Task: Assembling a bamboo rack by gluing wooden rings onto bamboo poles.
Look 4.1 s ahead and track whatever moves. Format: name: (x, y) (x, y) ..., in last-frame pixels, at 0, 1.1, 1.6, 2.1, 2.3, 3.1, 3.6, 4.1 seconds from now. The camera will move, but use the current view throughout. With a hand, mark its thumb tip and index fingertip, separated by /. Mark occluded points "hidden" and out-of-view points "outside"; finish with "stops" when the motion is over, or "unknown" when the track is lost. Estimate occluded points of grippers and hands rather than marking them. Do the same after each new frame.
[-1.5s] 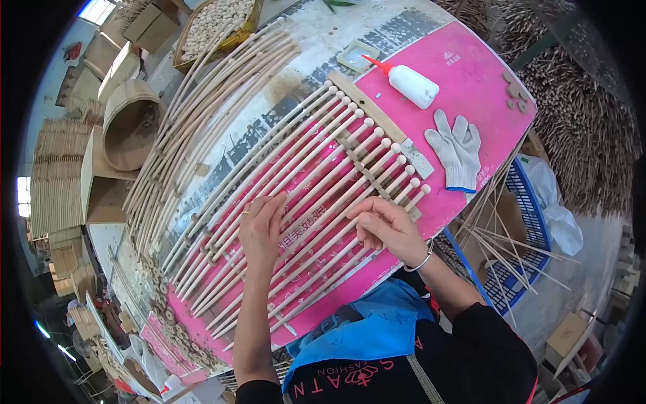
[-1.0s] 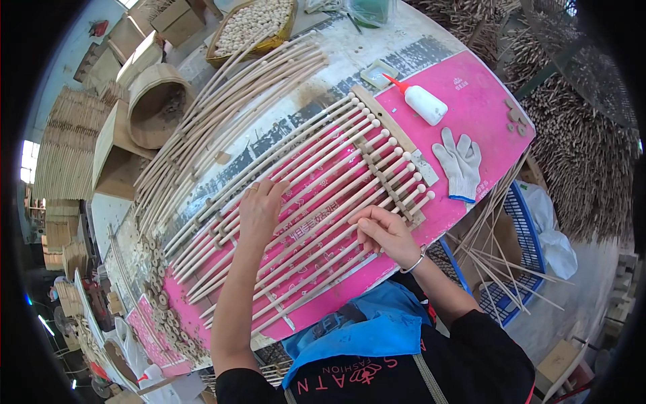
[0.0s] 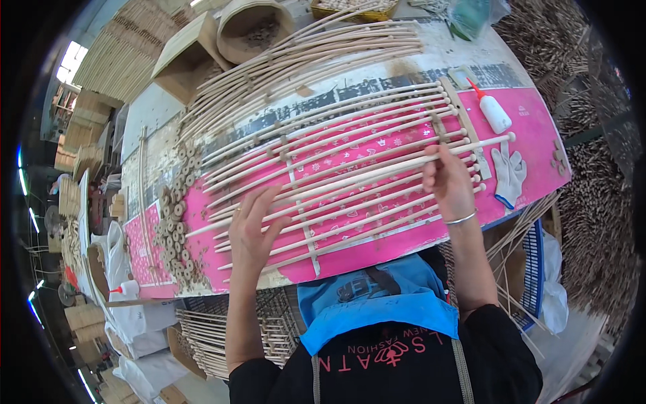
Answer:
ball-tipped bamboo pole with ring: (353, 180) (352, 199) (349, 199) (355, 188) (358, 176) (352, 153) (333, 150) (333, 150)
ball-tipped bamboo pole with ring: (319, 135) (319, 135) (319, 135) (319, 135) (319, 135) (319, 135) (321, 138) (342, 189)
left hand: (284, 218)/(277, 191) (319, 218)/(321, 192) (321, 214)/(327, 200) (329, 198)/(336, 185) (338, 184)/(346, 172) (361, 153)/(369, 143) (325, 144)/(331, 134) (320, 201)/(325, 175)
right hand: (447, 145)/(425, 151) (402, 177)/(393, 163) (412, 178)/(403, 168) (422, 162)/(418, 173) (433, 150)/(428, 163) (442, 168)/(431, 168) (435, 174)/(424, 173) (412, 146)/(392, 159)

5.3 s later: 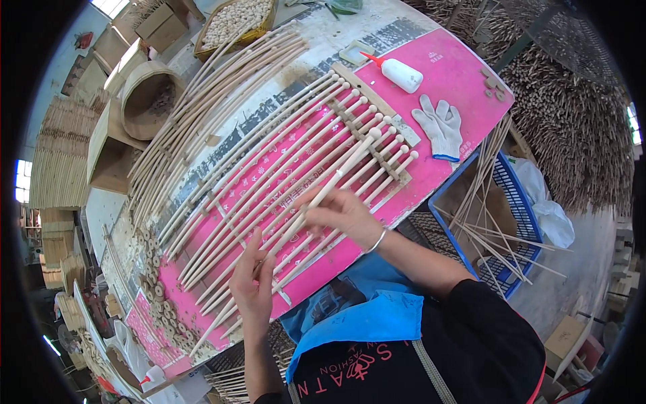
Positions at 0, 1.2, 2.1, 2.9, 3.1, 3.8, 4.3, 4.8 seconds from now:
ball-tipped bamboo pole with ring: (301, 220) (292, 218) (267, 159) (259, 171) stops
ball-tipped bamboo pole with ring: (246, 159) (246, 159) (246, 159) (256, 160) (251, 158) (276, 197) (297, 221) (311, 222)
left hand: (271, 258)/(256, 230) (261, 252)/(261, 238) (264, 161)/(264, 153) (253, 164)/(257, 150) (249, 164)/(254, 149) (221, 255)/(204, 234) (268, 257)/(258, 229) (291, 247)/(280, 212)
right hand: (307, 214)/(295, 204) (338, 174)/(331, 174) (297, 180)/(292, 153) (304, 181)/(295, 157) (304, 180)/(294, 157) (340, 132)/(326, 147) (309, 198)/(300, 212) (306, 235)/(293, 220)

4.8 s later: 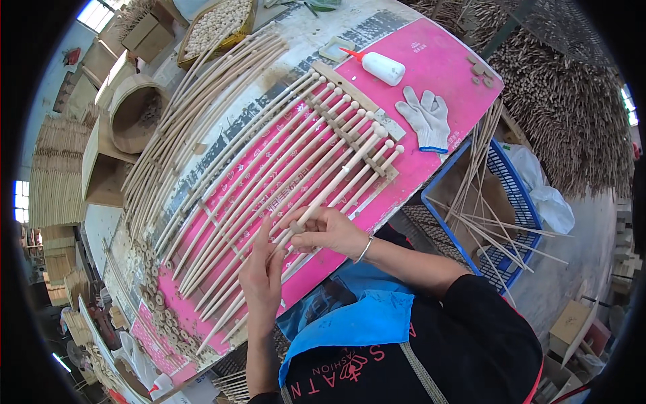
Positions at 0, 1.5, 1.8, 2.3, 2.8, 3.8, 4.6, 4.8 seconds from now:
ball-tipped bamboo pole with ring: (301, 223) (334, 226) (335, 231) (333, 244) (332, 252) stops
ball-tipped bamboo pole with ring: (228, 162) (228, 162) (228, 162) (228, 162) (232, 169) (258, 201) (259, 211) (258, 213)
left hand: (279, 250)/(264, 217) (325, 256)/(324, 242) (325, 252)/(326, 238) (324, 252)/(321, 234) (216, 201)/(214, 190) (219, 263)/(205, 239) (233, 256)/(215, 225) (231, 261)/(217, 235)
right hand: (292, 238)/(280, 223) (385, 187)/(392, 195) (391, 193)/(396, 187) (393, 192)/(397, 180) (364, 173)/(362, 166) (266, 171)/(258, 187) (281, 165)/(270, 157) (290, 150)/(281, 143)

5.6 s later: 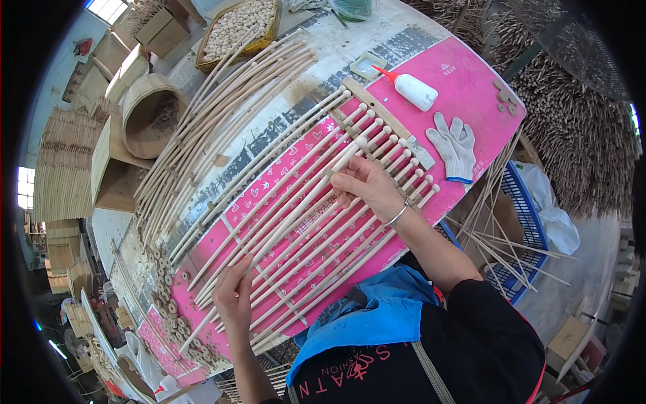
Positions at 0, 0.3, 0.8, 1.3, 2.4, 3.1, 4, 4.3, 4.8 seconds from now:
ball-tipped bamboo pole with ring: (280, 231) (277, 223) (266, 183) (266, 180) (259, 191) stops
ball-tipped bamboo pole with ring: (251, 172) (251, 172) (251, 172) (251, 172) (294, 211) (282, 229) (296, 264) (286, 251) (282, 254)
left hand: (250, 274)/(246, 257) (248, 264)/(245, 248) (257, 191)/(258, 181) (267, 187)/(267, 176) (237, 279)/(225, 260) (228, 301)/(213, 284) (285, 273)/(264, 249) (265, 288)/(249, 268) (262, 292)/(255, 275)
right hand: (332, 178)/(322, 168) (331, 167)/(327, 167) (353, 154)/(344, 151) (353, 158)/(342, 156) (335, 158)/(320, 170) (361, 145)/(346, 155) (297, 256)/(285, 241) (292, 235)/(281, 224) (303, 211)/(295, 205)

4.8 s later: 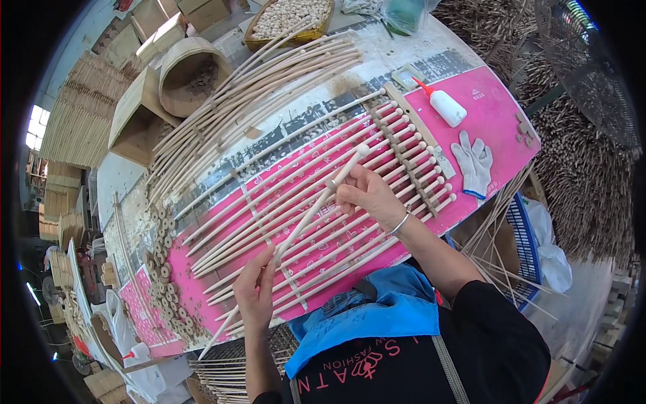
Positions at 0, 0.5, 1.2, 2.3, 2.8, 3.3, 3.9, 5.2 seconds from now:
ball-tipped bamboo pole with ring: (294, 235) (295, 227) (289, 191) (284, 167) stops
ball-tipped bamboo pole with ring: (271, 147) (271, 147) (271, 147) (279, 151) (291, 172) (301, 216) (309, 250) (307, 226)
left hand: (271, 265)/(269, 246) (272, 251)/(271, 235) (274, 197)/(276, 186) (283, 146)/(288, 131) (289, 173)/(302, 152) (252, 259)/(244, 236) (304, 276)/(287, 240) (276, 256)/(274, 233)
right hand: (335, 189)/(326, 184) (345, 183)/(333, 173) (358, 140)/(359, 155) (380, 155)/(368, 157) (352, 140)/(336, 141) (367, 160)/(351, 172) (316, 265)/(300, 244) (355, 187)/(344, 181)

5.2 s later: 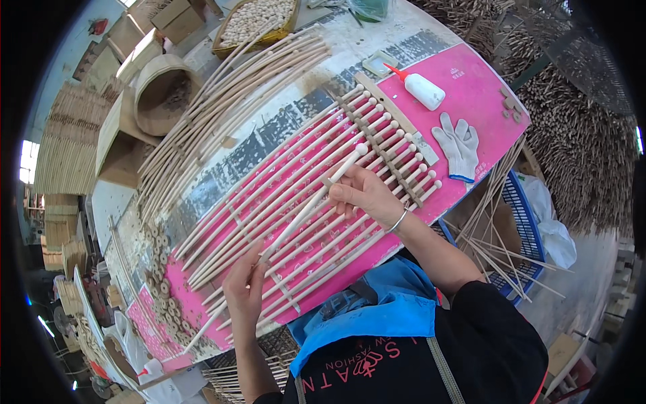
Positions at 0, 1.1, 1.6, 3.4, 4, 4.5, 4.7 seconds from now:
white glue bottle with red nozzle: (424, 91) (424, 91) (415, 90) (198, 196) (201, 198) (199, 197) (199, 207)
ball-tipped bamboo pole with ring: (290, 231) (268, 146) (253, 159) (240, 171) (245, 170) (245, 168) (240, 172)
left hand: (262, 265)/(257, 243) (274, 146)/(277, 137) (263, 164)/(258, 143) (249, 161)/(232, 158) (255, 160)/(240, 153) (256, 159)/(238, 154) (255, 163)/(231, 155)
right hand: (330, 188)/(321, 182) (360, 144)/(351, 147) (425, 100)/(434, 85) (205, 204)/(188, 187) (207, 204)/(189, 189) (206, 204)/(187, 190) (207, 212)/(188, 197)

